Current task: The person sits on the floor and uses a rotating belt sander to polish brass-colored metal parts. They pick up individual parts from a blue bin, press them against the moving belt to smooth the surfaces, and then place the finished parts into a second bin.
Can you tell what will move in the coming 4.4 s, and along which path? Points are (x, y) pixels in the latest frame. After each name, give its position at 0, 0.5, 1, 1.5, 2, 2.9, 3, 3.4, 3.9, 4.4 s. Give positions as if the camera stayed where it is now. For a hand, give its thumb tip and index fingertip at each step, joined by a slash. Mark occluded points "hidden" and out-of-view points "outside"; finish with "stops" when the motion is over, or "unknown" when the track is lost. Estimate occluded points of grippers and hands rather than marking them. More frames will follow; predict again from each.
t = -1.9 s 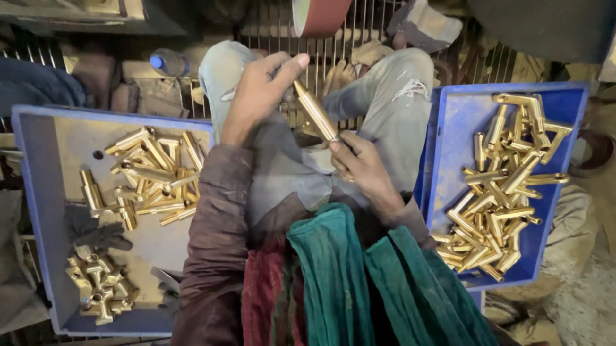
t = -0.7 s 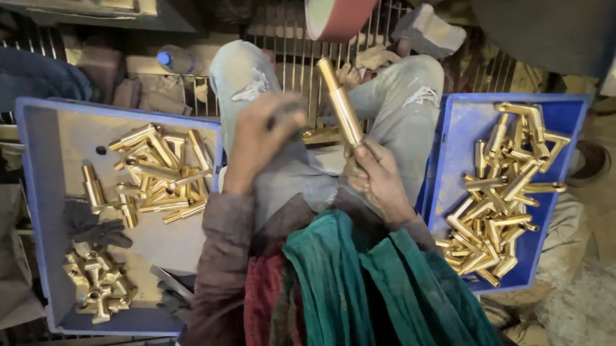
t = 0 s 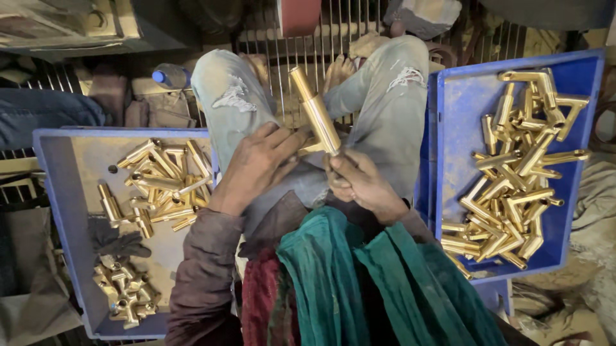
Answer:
L-shaped brass faucet part: (319, 117) (326, 123) (343, 130) (292, 115) (154, 186) hidden hidden hidden (149, 198) (149, 198)
short steel rod: hidden hidden hidden (345, 174) (346, 123) (426, 103) (467, 119) (439, 188) hidden hidden
small dark rag: (300, 137) (302, 137) (304, 143) hidden hidden (219, 109) (239, 110) (267, 106) (260, 101) (266, 99)
left hand: (296, 162)/(303, 136) (307, 161)/(306, 143) (309, 160)/(308, 150) (283, 156)/(281, 146) (189, 195)/(178, 196) (231, 93)/(226, 95) (246, 98)/(243, 100) (272, 99)/(265, 99) (274, 94)/(266, 92) (282, 94)/(270, 90)
right hand: (333, 159)/(329, 170) (335, 162)/(334, 169) (328, 168)/(332, 171) (314, 187)/(319, 194) (326, 130)/(328, 131) (418, 110)/(418, 99) (452, 123)/(459, 114) (439, 186)/(441, 184) (491, 122)/(511, 115) (488, 122)/(497, 120)

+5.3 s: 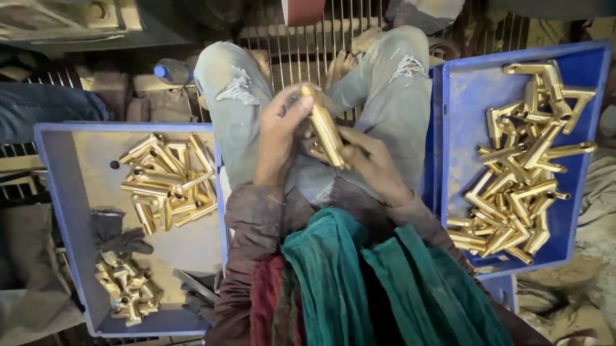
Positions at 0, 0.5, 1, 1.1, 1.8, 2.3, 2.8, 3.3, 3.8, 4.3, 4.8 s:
L-shaped brass faucet part: (325, 130) (311, 107) (300, 54) (298, 49) (287, 39) (290, 43) (304, 51) (311, 72) (318, 64) (309, 33) (315, 26)
small dark rag: (304, 130) (298, 122) hidden hidden hidden hidden (298, 98) (292, 107) (284, 101) (264, 59) (265, 53)
left hand: (309, 101)/(315, 89) (295, 95)/(306, 77) (291, 59)/(302, 57) (289, 52)/(302, 53) (288, 48)/(303, 50) (284, 50)/(299, 50) (285, 48)/(297, 50) (275, 77)/(282, 73) (273, 68)/(269, 91) (269, 42)/(274, 49) (273, 45)/(275, 46)
right hand: (343, 146)/(330, 133) (341, 140)/(329, 131) (322, 85)/(295, 84) (317, 73)/(290, 72) (313, 52)/(292, 50) (313, 65)/(292, 59) (339, 88)/(318, 81) (340, 111)/(340, 85) (339, 101)/(342, 73) (340, 65)/(333, 42) (338, 57)/(336, 36)

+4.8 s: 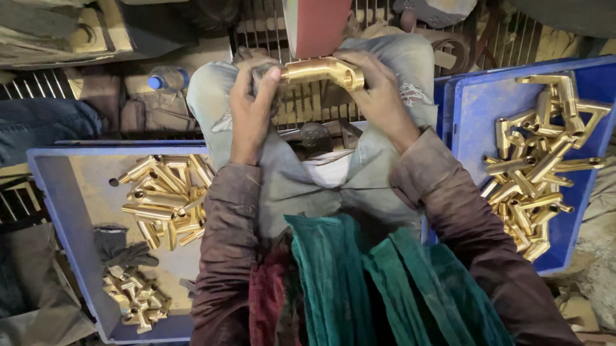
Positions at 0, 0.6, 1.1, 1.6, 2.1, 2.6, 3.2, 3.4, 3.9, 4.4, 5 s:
L-shaped brass faucet part: (318, 70) (313, 66) (307, 71) (302, 76) (326, 119) (317, 75) (307, 75) (282, 69) (323, 111) (324, 94) (308, 68)
small dark rag: (265, 79) (280, 86) (277, 96) (279, 97) (266, 131) (274, 90) (279, 93) (279, 92) (267, 122) (276, 111) (277, 88)
left hand: (273, 72)/(275, 70) (268, 62)/(275, 62) (267, 55)/(273, 69) (268, 57)/(273, 71) (287, 126)/(280, 113) (279, 75)/(281, 72) (268, 57)/(272, 69) (269, 57)/(275, 63) (286, 113)/(280, 105) (272, 85)/(285, 81) (268, 52)/(274, 70)
right hand: (342, 79)/(340, 56) (334, 65)/(339, 51) (333, 64)/(330, 54) (332, 57)/(324, 68) (346, 133)/(345, 104) (339, 74)/(339, 62) (328, 64)/(324, 57) (332, 60)/(325, 64) (346, 121)/(342, 110) (342, 105)/(349, 79) (333, 72)/(338, 61)

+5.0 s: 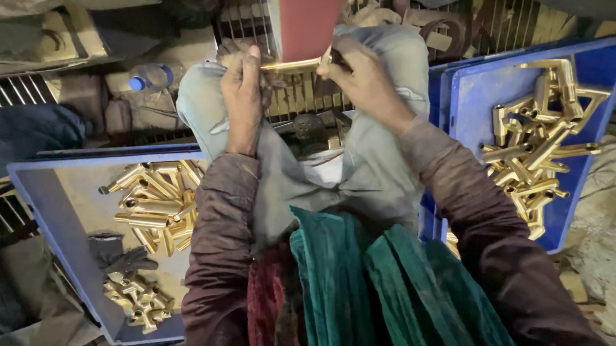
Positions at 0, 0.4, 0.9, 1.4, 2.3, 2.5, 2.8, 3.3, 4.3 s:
L-shaped brass faucet part: (296, 65) (307, 78) (308, 72) (328, 73) (300, 75) (306, 71) (306, 86) (306, 70) (305, 128)
small dark rag: (266, 88) (275, 96) (272, 92) (284, 86) (271, 97) (274, 90) (268, 102) (276, 87) (261, 130)
left hand: (254, 51)/(261, 69) (257, 61)/(267, 84) (255, 55)/(268, 79) (260, 47)/(275, 69) (254, 57)/(267, 76) (254, 53)/(265, 77) (255, 62)/(266, 83) (248, 47)/(261, 75) (246, 95)/(257, 107)
right hand: (324, 69)/(328, 56) (327, 60)/(325, 76) (335, 86)/(333, 60) (337, 56)/(329, 63) (330, 71)/(326, 66) (329, 52)/(327, 68) (336, 103)/(338, 74) (326, 74)/(331, 50) (323, 155)/(328, 116)

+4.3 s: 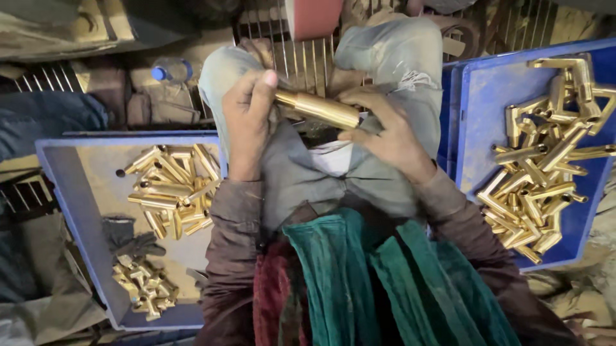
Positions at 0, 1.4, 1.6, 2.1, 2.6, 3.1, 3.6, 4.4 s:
L-shaped brass faucet part: (322, 110) (306, 58) (303, 64) (340, 94) (336, 93) (334, 71) (326, 57) (357, 101)
small dark rag: (280, 111) (277, 87) (277, 92) (290, 88) (305, 83) (303, 73) (307, 90) (314, 118)
left hand: (269, 75)/(277, 89) (267, 61)/(265, 57) (267, 58)/(265, 66) (305, 94)/(324, 97) (301, 94)/(303, 64) (305, 80)/(311, 68) (304, 64)/(314, 63) (331, 125)/(328, 101)
right hand: (338, 137)/(345, 99) (333, 62)/(318, 62) (331, 62)/(318, 72) (338, 110)/(335, 85) (342, 112)/(347, 78) (342, 88)/(348, 59) (337, 66)/(346, 43) (357, 117)/(387, 60)

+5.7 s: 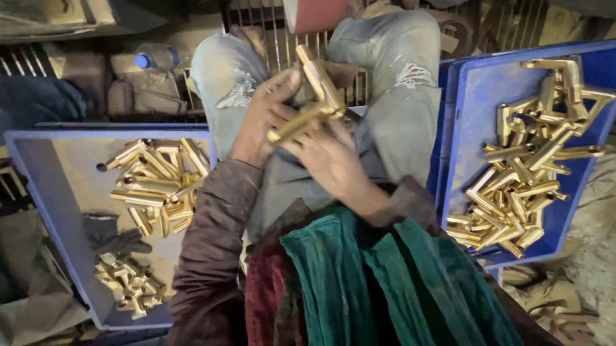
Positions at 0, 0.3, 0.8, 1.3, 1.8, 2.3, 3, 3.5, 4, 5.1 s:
L-shaped brass faucet part: (321, 88) (302, 74) (292, 64) (294, 69) (298, 70) (302, 72) (311, 74) (313, 66) (312, 63) (319, 71)
left hand: (293, 77)/(309, 75) (272, 61)/(295, 60) (267, 62)/(279, 40) (271, 87)/(263, 67) (288, 60)/(305, 57) (285, 49)/(304, 55) (286, 50)/(305, 55) (284, 54)/(308, 66) (286, 42)/(305, 53) (291, 56)/(305, 60)
right hand: (317, 128)/(304, 114) (307, 74)/(285, 59) (285, 57)/(279, 45) (286, 61)/(276, 61) (288, 64)/(277, 63) (294, 76)/(284, 76) (303, 82)/(298, 83) (307, 92)/(301, 93) (304, 75)/(298, 73) (318, 84)/(318, 74)

